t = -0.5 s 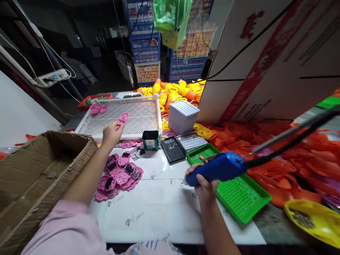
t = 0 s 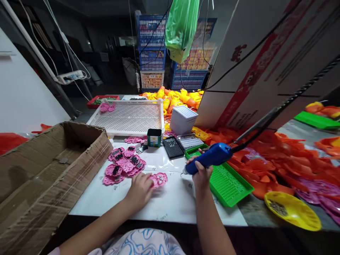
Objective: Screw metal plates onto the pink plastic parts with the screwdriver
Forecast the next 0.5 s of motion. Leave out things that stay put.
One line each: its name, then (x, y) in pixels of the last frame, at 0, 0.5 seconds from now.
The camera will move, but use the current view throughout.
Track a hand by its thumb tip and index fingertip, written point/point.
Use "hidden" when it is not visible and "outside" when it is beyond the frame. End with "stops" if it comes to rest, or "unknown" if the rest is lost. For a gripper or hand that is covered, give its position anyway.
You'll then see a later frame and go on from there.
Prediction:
left hand: (152, 187)/(152, 186) (155, 176)/(154, 173)

